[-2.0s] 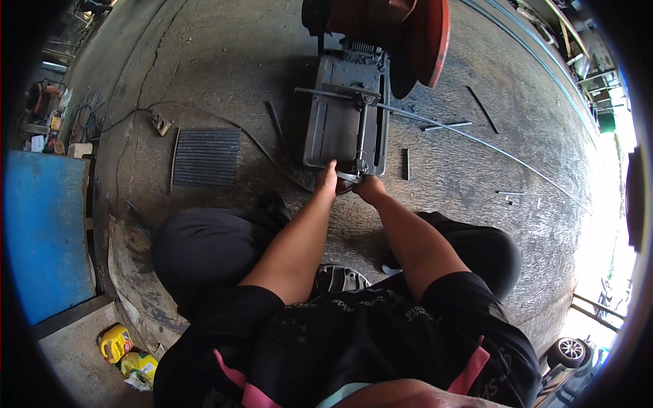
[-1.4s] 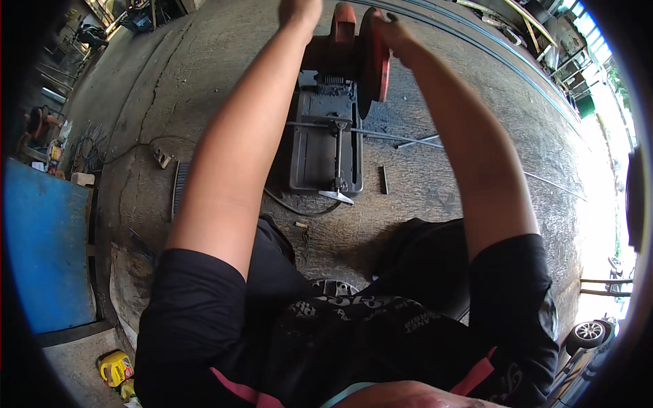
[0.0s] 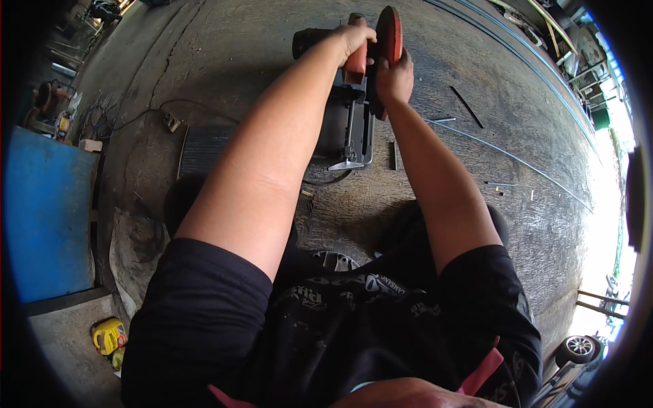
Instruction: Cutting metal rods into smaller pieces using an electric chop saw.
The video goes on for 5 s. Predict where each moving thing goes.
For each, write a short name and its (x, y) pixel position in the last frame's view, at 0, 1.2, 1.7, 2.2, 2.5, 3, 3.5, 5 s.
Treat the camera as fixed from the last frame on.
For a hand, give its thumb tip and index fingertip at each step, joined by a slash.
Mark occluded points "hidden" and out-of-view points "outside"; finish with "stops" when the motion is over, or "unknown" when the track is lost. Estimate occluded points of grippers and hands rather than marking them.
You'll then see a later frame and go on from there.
red electric chop saw: (357, 53) (356, 69) stops
left hand: (378, 39)/(368, 37) (366, 90)/(361, 97) (366, 91)/(359, 98) (364, 93)/(357, 101) (365, 93)/(358, 103) (365, 94)/(360, 105) (366, 96)/(360, 107) (365, 98)/(355, 100)
right hand: (384, 59)/(405, 47) (376, 101)/(394, 91) (375, 101)/(393, 93) stops

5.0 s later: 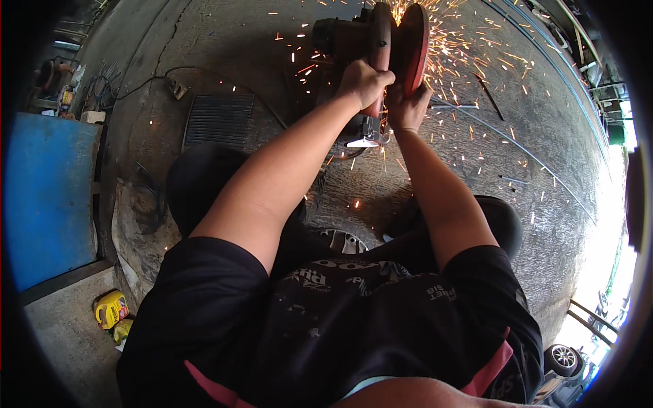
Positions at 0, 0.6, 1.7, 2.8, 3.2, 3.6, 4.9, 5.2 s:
red electric chop saw: (379, 47) (378, 48) (377, 52) (375, 58) (380, 44) (385, 36) (399, 11) (392, 18)
left hand: (391, 77)/(380, 77) (389, 78)/(379, 77) (389, 85)/(380, 78) (385, 95)/(376, 83) (392, 69)/(383, 74) (408, 10)/(399, 17) outside (322, 62)/(313, 64)
right hand: (399, 83)/(418, 79) (398, 85)/(419, 81) (397, 92)/(417, 85) (394, 101)/(414, 93) (401, 83)/(420, 76) (420, 36)/(435, 37) outside (428, 106)/(428, 111)

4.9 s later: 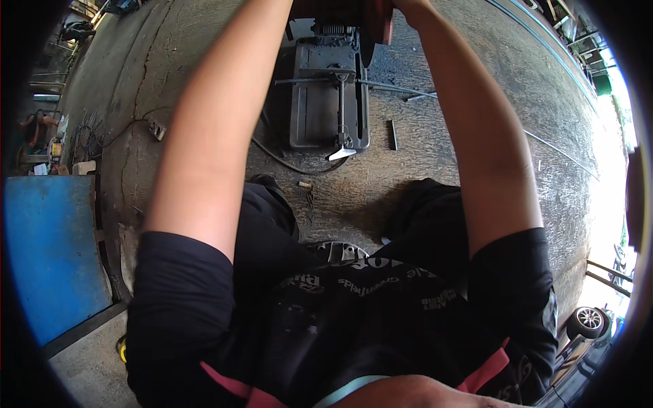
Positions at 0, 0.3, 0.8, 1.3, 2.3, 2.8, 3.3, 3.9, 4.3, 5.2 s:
red electric chop saw: (345, 12) (337, 25) stops
left hand: outside (283, 81)/(275, 85) (334, 153)/(322, 151) (344, 182)/(347, 167) (334, 216)/(333, 211) (340, 186)/(341, 170) (344, 189)/(351, 169) (341, 205)/(344, 189) (333, 214)/(331, 207) (331, 221)/(333, 216)
right hand: outside (402, 101)/(404, 106) (350, 153)/(351, 164) (358, 183)/(354, 179) (366, 187)/(367, 187) (366, 189)/(367, 191) (364, 188)/(365, 192) (365, 191)/(367, 194) stops

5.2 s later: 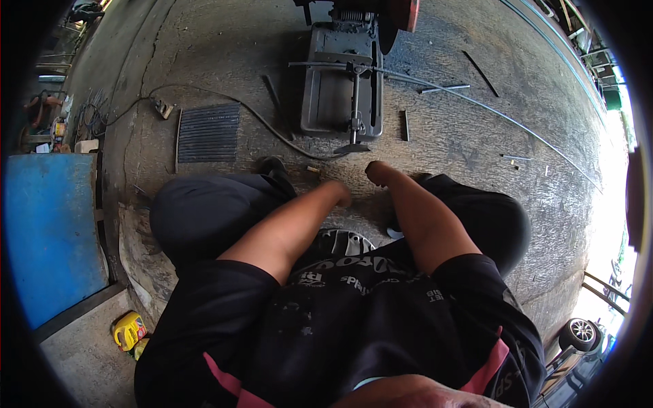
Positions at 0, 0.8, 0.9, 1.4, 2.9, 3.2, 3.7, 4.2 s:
short steel rod piece: (331, 64) (331, 64) (331, 64) (331, 64) (331, 64) (331, 64) (329, 68) (292, 65)
left hand: (338, 209)/(340, 203) (358, 187)/(365, 166) (354, 184)/(365, 163) (336, 205)/(333, 202) (300, 114)/(302, 121) (304, 76)/(304, 84) (303, 64)/(305, 76) (260, 75)/(271, 69)
right hand: (375, 182)/(374, 183) (373, 180)/(372, 182) (373, 182)/(373, 184) (372, 178)/(373, 182) (315, 103)/(310, 103) (328, 74)/(323, 72) (330, 68)/(325, 69) (308, 54)/(308, 64)

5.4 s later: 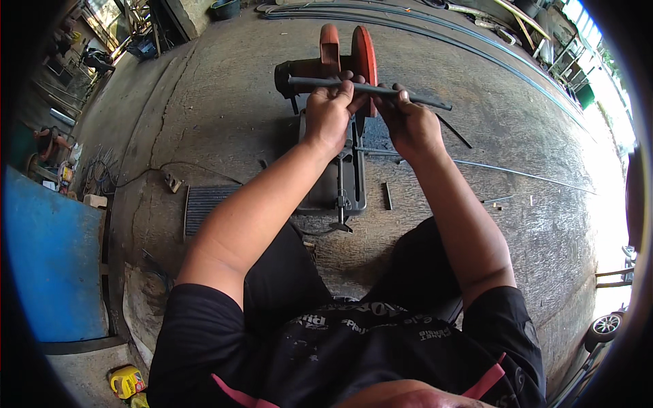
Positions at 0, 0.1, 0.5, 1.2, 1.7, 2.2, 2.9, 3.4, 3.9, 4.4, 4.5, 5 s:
short steel rod piece: (371, 90) (373, 90) (369, 97) (359, 97) (360, 97) (361, 100) (342, 91) (355, 105) (356, 115) (355, 119) (354, 120) (348, 120)
left hand: (345, 80)/(352, 75) (346, 83)/(352, 77) (346, 90)/(351, 87) (344, 83)/(346, 83) (342, 89)/(341, 80) (342, 85)/(343, 95) (327, 72)/(325, 76) (358, 91)/(347, 74) (360, 98)/(355, 83) (356, 95)/(361, 85) (355, 96)/(362, 87) (342, 92)/(356, 85)
right hand: (405, 92)/(394, 87) (407, 94)/(398, 88) (410, 93)/(390, 96) (400, 102)/(392, 97) (410, 95)/(388, 98) (402, 100)/(392, 100) (328, 163)/(320, 176) (358, 130)/(353, 126) (351, 138)/(355, 135) (348, 139)/(350, 138) (344, 144)/(349, 139) (353, 133)/(342, 137)

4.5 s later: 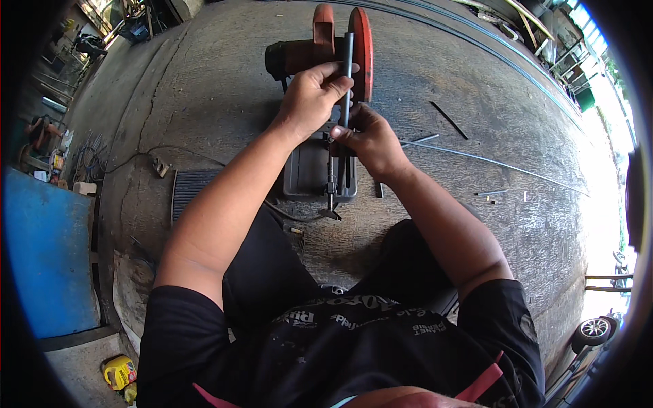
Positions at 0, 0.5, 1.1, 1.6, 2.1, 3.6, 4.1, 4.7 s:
red electric chop saw: (323, 51) (323, 51) (323, 51) (323, 51) (328, 54) (328, 66) (329, 69) (331, 82)
short steel rod piece: (346, 104) (340, 104) (358, 119) (373, 104) (407, 123) (373, 176) (363, 178) (357, 182)
left hand: (349, 78)/(356, 70) (334, 74)/(350, 66) (358, 66)/(370, 74) (368, 61)/(368, 55) outside (336, 21)/(332, 36) (333, 37)/(326, 48) (327, 61)/(323, 66)
right hand: (335, 129)/(341, 124) (345, 118)/(332, 122) (370, 93)/(349, 104) (371, 101)/(361, 104) (412, 110)/(398, 121) (365, 170)/(368, 184) (357, 183)/(358, 187) (351, 186)/(352, 190)

